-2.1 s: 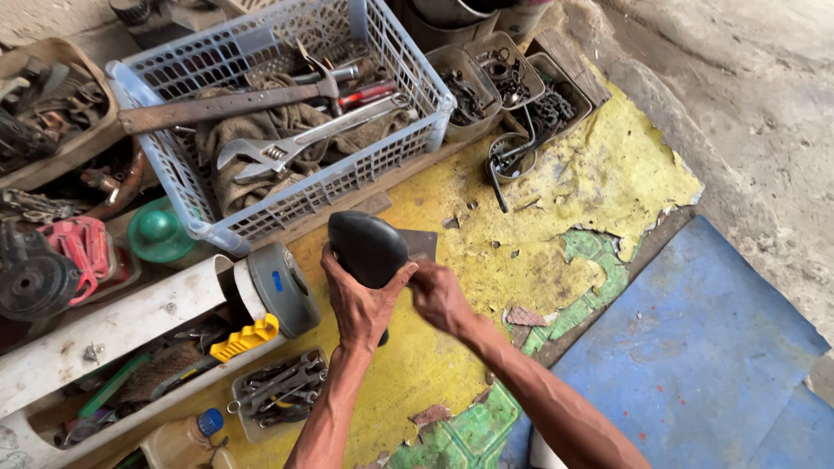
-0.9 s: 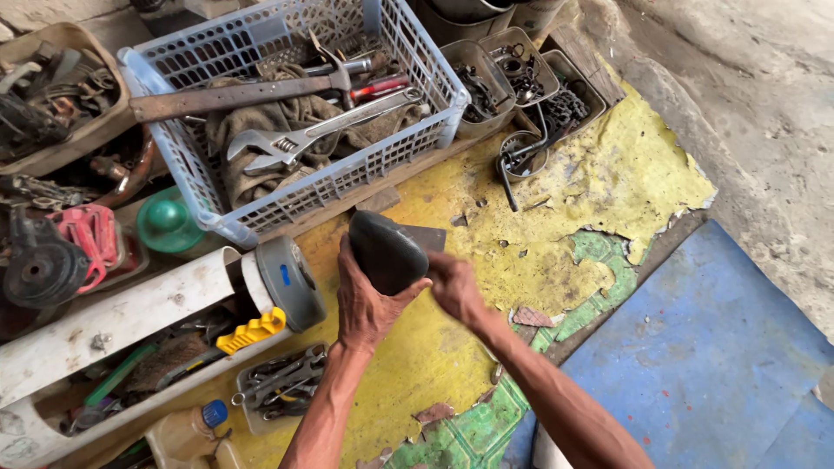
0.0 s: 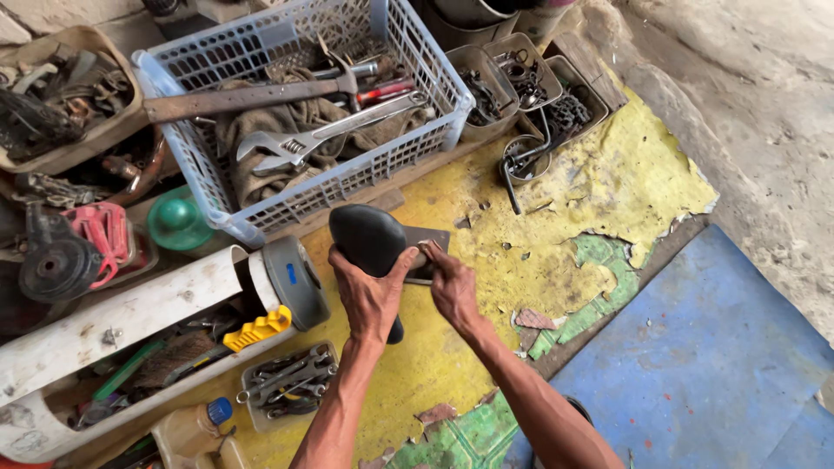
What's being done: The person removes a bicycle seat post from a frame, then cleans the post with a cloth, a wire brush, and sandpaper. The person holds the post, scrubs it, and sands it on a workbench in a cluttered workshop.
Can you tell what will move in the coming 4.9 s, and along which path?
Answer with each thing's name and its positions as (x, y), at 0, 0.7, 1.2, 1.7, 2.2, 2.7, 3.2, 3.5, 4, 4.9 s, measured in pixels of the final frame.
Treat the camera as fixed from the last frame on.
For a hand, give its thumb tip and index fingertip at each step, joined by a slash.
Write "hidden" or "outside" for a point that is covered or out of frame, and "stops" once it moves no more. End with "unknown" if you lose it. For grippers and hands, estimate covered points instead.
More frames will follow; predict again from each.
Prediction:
black bicycle saddle with seat post: (369, 246) (376, 247) (371, 250) (363, 248) (350, 251) (355, 250) (375, 255) (388, 270) (398, 277) (366, 269)
left hand: (417, 252)/(342, 241) (421, 260)/(340, 230) (420, 261)/(339, 231) (409, 248)/(337, 238) (393, 242)/(336, 252) (398, 246)/(334, 247) (425, 275)/(340, 229) (434, 303)/(349, 236) (434, 325)/(363, 235) (399, 276)/(356, 238)
right hand: (426, 263)/(410, 235) (425, 261)/(401, 247) (418, 267)/(399, 241) (420, 272)/(401, 239) (413, 269)/(391, 236) (418, 267)/(398, 245) (411, 267)/(395, 257) (405, 267)/(397, 239) (394, 275)/(388, 247) (418, 261)/(401, 235)

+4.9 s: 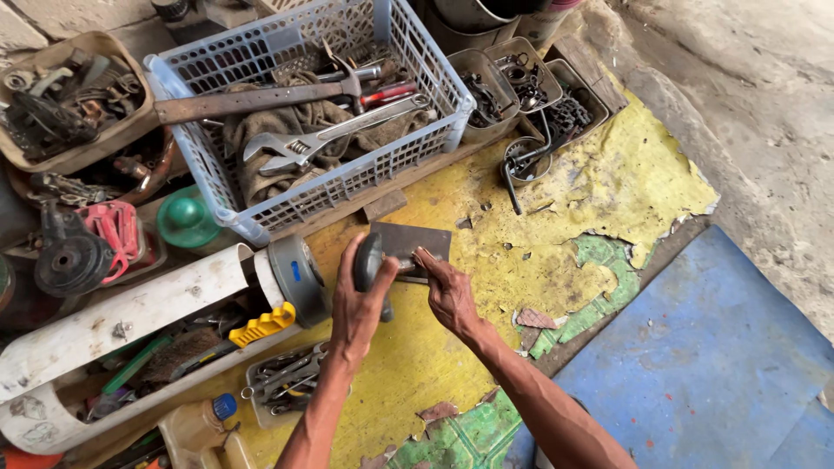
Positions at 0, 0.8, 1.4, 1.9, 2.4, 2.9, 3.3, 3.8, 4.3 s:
black bicycle saddle with seat post: (371, 266) (389, 267) (402, 271) (387, 273) (381, 278) (370, 271) (348, 273) (344, 270) (336, 273)
small wire brush: (414, 264) hidden hidden hidden (422, 266) (397, 268) (385, 271) (377, 273) (372, 279)
left hand: (404, 273)/(361, 237) (408, 292)/(396, 243) (411, 308)/(418, 262) (397, 310)/(404, 265) (398, 308)/(391, 261) (391, 285)/(367, 240) (367, 263)/(346, 241) (355, 254)/(343, 244) (344, 255)/(337, 249)
right hand: (422, 259)/(405, 233) (413, 264)/(397, 237) (427, 258)/(415, 230) (418, 261)/(406, 229) (420, 262)/(408, 232) (412, 265)/(396, 236) (401, 269)/(385, 235) (385, 275)/(367, 245) (379, 278)/(358, 252)

